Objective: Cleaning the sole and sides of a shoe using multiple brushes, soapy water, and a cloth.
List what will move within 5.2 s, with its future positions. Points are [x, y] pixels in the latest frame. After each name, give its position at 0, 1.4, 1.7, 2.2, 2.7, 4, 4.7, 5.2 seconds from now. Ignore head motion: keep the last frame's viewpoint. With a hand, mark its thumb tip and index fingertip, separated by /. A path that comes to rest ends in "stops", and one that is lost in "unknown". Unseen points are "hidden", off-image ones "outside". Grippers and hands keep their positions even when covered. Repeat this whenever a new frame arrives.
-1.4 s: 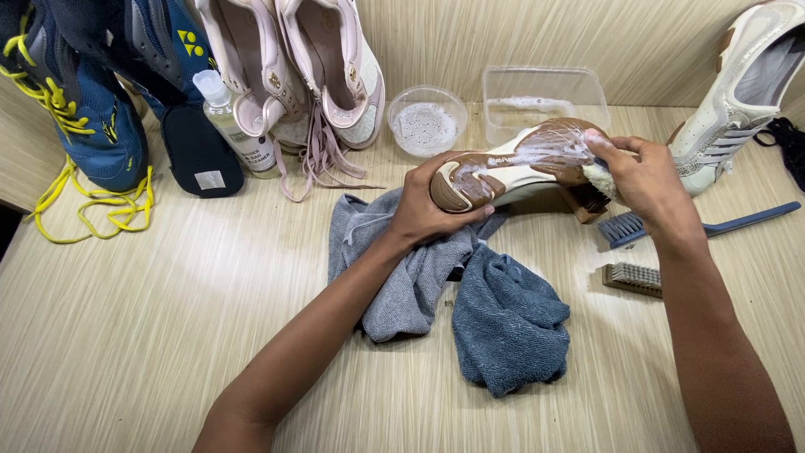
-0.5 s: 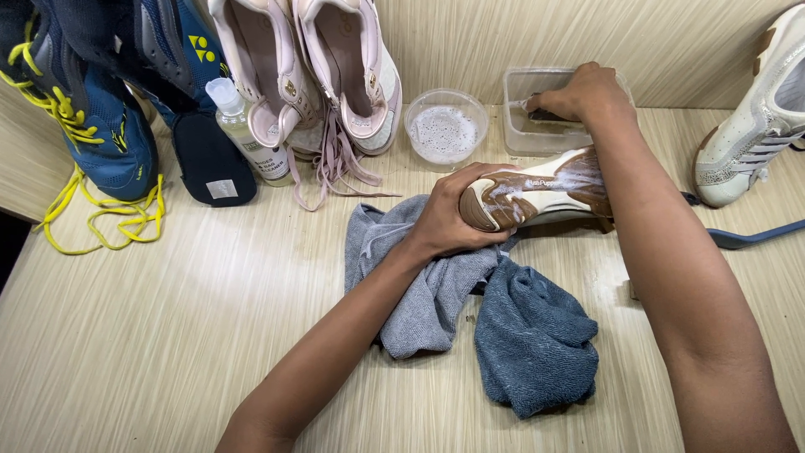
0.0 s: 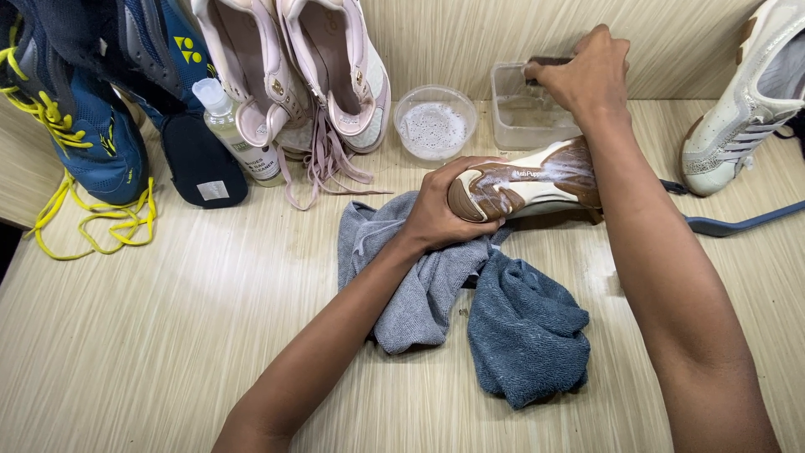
white sneaker with brown sole: [528, 184] [529, 174] [572, 162] [553, 164] [527, 174] [515, 140] [525, 174] [492, 194]
dark block brush with pale bristles: [548, 68] [551, 52] [498, 172] [483, 216] [547, 169] [534, 223] [582, 198] [536, 167]
left hand: [501, 223]/[500, 163] [513, 214]/[498, 164] [498, 199]/[494, 168] [494, 213]/[497, 162] [514, 229]/[515, 161] [472, 195]/[451, 134] [491, 222]/[478, 152] [509, 234]/[508, 172]
right hand: [525, 69]/[581, 47] [531, 41]/[561, 55] [468, 185]/[486, 150] [453, 233]/[473, 212] [514, 186]/[539, 165] [496, 256]/[526, 212] [555, 192]/[599, 197] [505, 172]/[530, 128]

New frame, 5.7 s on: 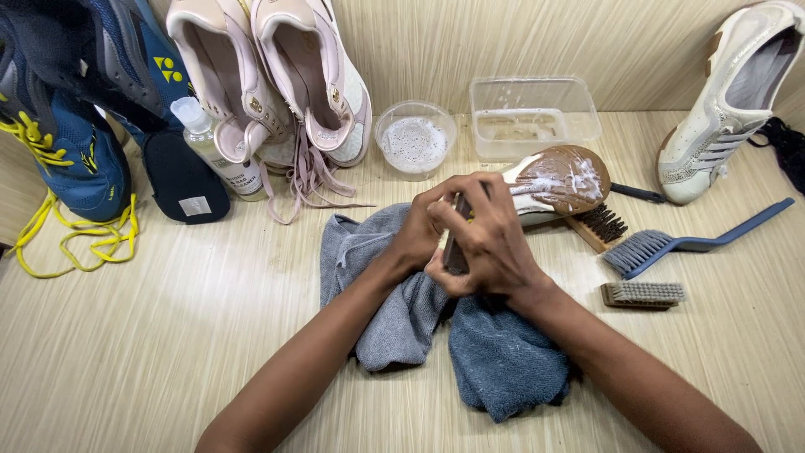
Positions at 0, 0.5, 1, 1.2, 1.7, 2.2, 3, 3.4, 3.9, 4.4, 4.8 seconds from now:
white sneaker with brown sole: [526, 189] [472, 202] [554, 182] [539, 184] [580, 176] [503, 193] [528, 194] [548, 189] [532, 198] [575, 189] [554, 190]
dark block brush with pale bristles: [455, 233] [503, 189] [477, 184] [468, 215] [502, 165] [500, 206] [473, 253] [483, 224] [462, 254] [508, 183] [482, 213]
left hand: [483, 244]/[481, 187] [485, 245]/[488, 184] [480, 249]/[488, 194] [476, 243]/[483, 192] [487, 242]/[486, 188] [486, 240]/[488, 177] [492, 252]/[495, 183] [495, 248]/[498, 191] [484, 250]/[496, 200] [476, 260]/[489, 201] [473, 259]/[481, 213]
right hand: [441, 260]/[433, 218] [480, 201]/[490, 182] [451, 204]/[475, 139] [436, 237]/[452, 195] [467, 178]/[497, 158] [467, 224]/[493, 198] [440, 281]/[459, 248] [457, 247]/[463, 191] [435, 287]/[430, 236] [473, 209]/[492, 163] [455, 247]/[462, 193]

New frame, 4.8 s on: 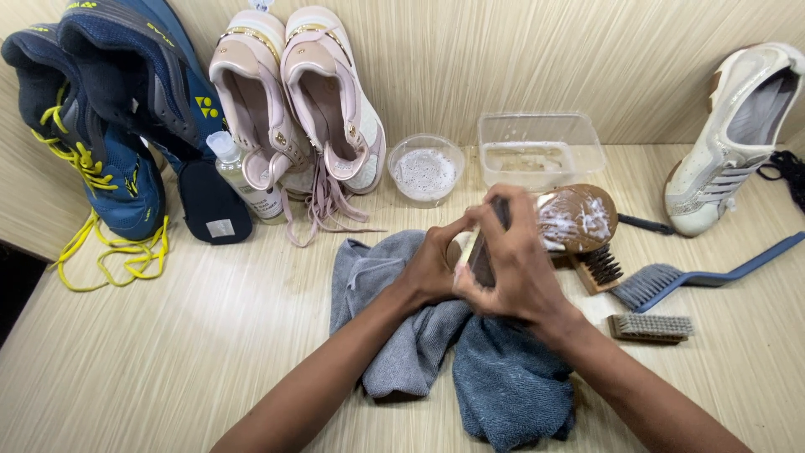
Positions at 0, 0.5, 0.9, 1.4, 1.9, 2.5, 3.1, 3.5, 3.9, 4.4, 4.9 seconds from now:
white sneaker with brown sole: [556, 220] [581, 218] [545, 225] [478, 242] [473, 242] [568, 213] [558, 220] [581, 218] [478, 239] [553, 221] [561, 217]
dark block brush with pale bristles: [485, 242] [512, 202] [475, 253] [518, 205] [501, 231] [496, 236] [488, 252] [507, 233] [514, 215] [489, 251] [494, 232]
left hand: [478, 285]/[486, 242] [489, 287]/[500, 232] [489, 281]/[494, 223] [490, 280]/[494, 229] [496, 279]/[501, 217] [489, 278]/[498, 217] [488, 279]/[497, 218] [493, 284]/[501, 227] [493, 277]/[497, 225] [494, 280]/[504, 221] [486, 282]/[497, 224]
right hand: [459, 273]/[467, 222] [481, 225]/[496, 180] [447, 281]/[454, 220] [477, 212]/[504, 191] [471, 252]/[490, 220] [472, 256]/[484, 223] [464, 263]/[477, 229] [488, 251]/[492, 213] [490, 235]/[501, 192] [469, 278]/[470, 231] [470, 254]/[482, 206]

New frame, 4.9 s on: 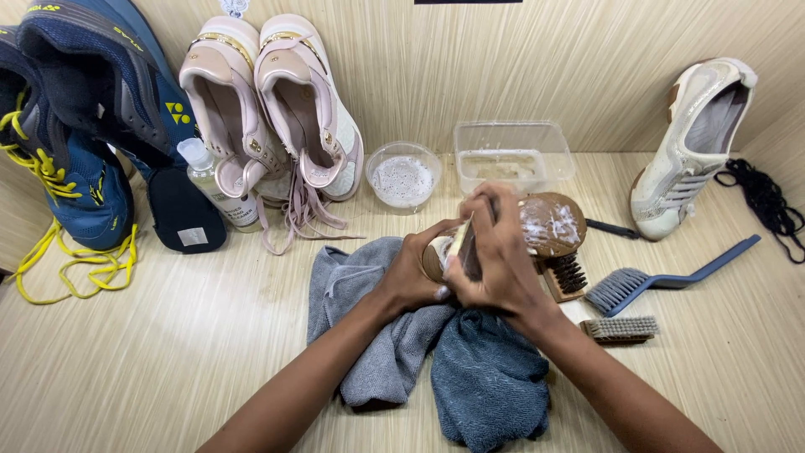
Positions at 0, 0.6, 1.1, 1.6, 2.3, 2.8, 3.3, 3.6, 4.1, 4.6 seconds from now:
white sneaker with brown sole: [535, 226] [543, 232] [464, 241] [493, 231] [479, 230] [486, 228] [460, 232] [468, 236] [521, 226] [468, 246]
dark block brush with pale bristles: [470, 242] [479, 227] [478, 201] [532, 139] [486, 156] [506, 125] [497, 206] [506, 213] [462, 254] [507, 216]
left hand: [464, 291]/[474, 234] [464, 290]/[476, 232] [470, 277]/[467, 223] [468, 274]/[466, 217] [465, 268]/[464, 216] [470, 266]/[464, 211] [459, 267]/[463, 215] [467, 271]/[469, 220] [468, 288]/[472, 237] [467, 283]/[475, 231]
right hand: [448, 263]/[459, 216] [458, 246]/[473, 219] [444, 198]/[479, 175] [510, 121]/[541, 131] [469, 160]/[519, 137] [474, 116]/[528, 114] [471, 227]/[486, 180] [481, 234]/[491, 188] [447, 291]/[442, 239] [479, 239]/[491, 212]

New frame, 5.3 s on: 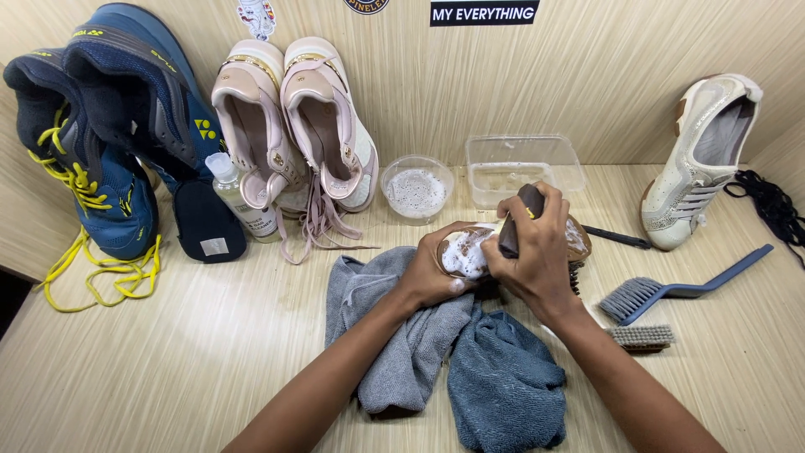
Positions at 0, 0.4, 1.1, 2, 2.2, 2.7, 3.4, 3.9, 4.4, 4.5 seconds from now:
white sneaker with brown sole: [475, 249] [470, 249] [461, 254] [473, 253] [538, 239] [486, 253] [554, 239] [492, 264] [480, 246] [498, 242]
dark block brush with pale bristles: [518, 220] [504, 230] [497, 233] [513, 230] [478, 265] [533, 228] [495, 232] [536, 218] [508, 248] [553, 222]
left hand: [479, 285]/[485, 235] [480, 281]/[486, 238] [472, 284]/[485, 237] [481, 287]/[486, 236] [480, 293]/[486, 240] [480, 289]/[491, 235] [476, 296]/[487, 257] [478, 307]/[491, 246] [469, 284]/[485, 236] [483, 280]/[484, 235]
right hand: [491, 245]/[503, 218] [478, 254]/[487, 229] [457, 250]/[492, 205] [477, 244]/[504, 219] [442, 296]/[465, 254] [501, 246]/[521, 223] [469, 254]/[480, 232] [504, 238]/[526, 216] [480, 268]/[499, 244] [521, 231]/[548, 216]

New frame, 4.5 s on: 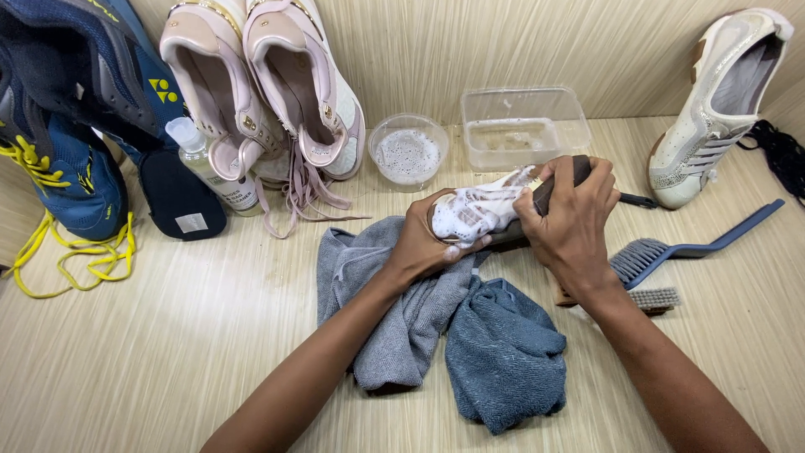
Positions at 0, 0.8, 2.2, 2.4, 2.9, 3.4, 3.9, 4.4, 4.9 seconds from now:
white sneaker with brown sole: [497, 209] [522, 213] [504, 217] [499, 206] [485, 200] [454, 208] [502, 200] [467, 216] [501, 204]
dark block brush with pale bristles: [557, 186] [449, 259] [565, 171] [547, 283] [534, 268] stops
dark blue cloth: [504, 355] [504, 355] [504, 355] [504, 355] [479, 375] [487, 251] [457, 282] [496, 265] [501, 300]
left hand: [480, 250]/[482, 201] [463, 263]/[462, 227] [481, 253]/[487, 195] [480, 245]/[469, 188] [452, 238]/[455, 185] [468, 246]/[459, 185] [457, 247]/[460, 213] [475, 250]/[472, 189] [442, 202]/[468, 182]
right hand: [522, 197]/[551, 179] [432, 298]/[433, 258] [525, 197]/[562, 156] [555, 340]/[526, 277] [487, 359]/[478, 292] [480, 189]/[509, 149] [427, 253]/[406, 239] [526, 204]/[509, 179] [427, 270]/[426, 256]

